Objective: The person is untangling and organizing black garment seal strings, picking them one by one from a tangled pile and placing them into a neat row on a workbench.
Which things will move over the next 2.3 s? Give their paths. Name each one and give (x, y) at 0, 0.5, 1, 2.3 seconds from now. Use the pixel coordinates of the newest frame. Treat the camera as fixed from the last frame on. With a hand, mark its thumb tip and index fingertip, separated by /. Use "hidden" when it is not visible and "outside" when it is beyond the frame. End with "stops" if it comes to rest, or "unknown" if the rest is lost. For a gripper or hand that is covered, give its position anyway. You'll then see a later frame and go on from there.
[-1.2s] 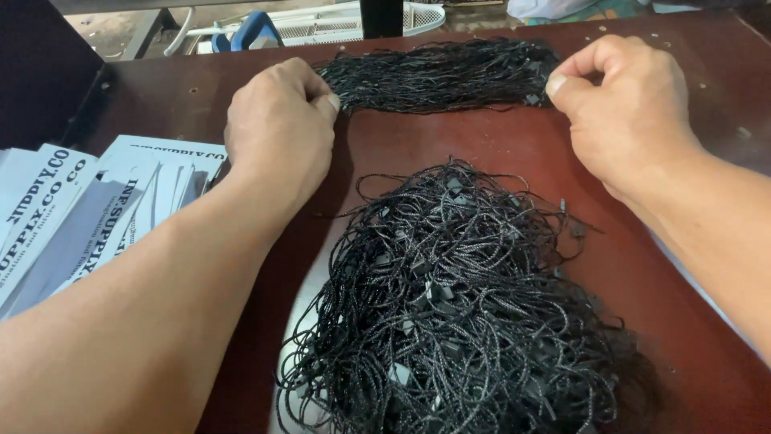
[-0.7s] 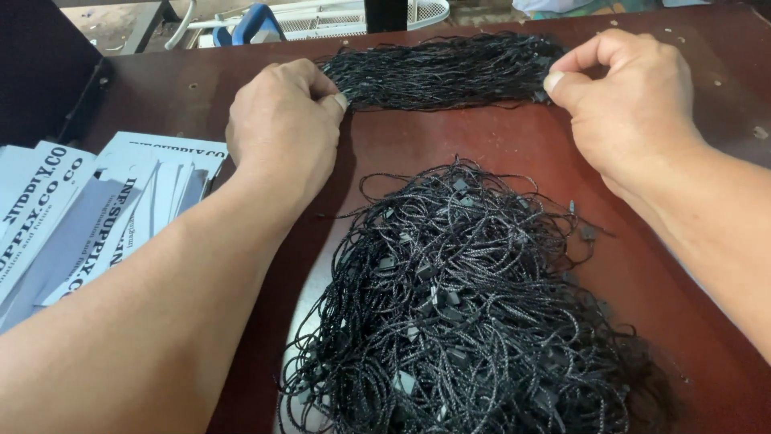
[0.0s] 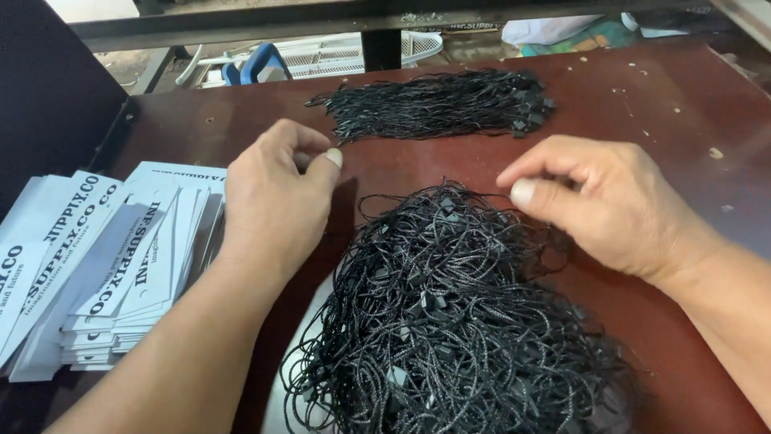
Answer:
left hand: (327, 152)/(330, 154) (344, 166)/(345, 179) stops
right hand: (519, 190)/(503, 187) (519, 231)/(515, 238) (512, 219)/(514, 210) (527, 231)/(529, 232)

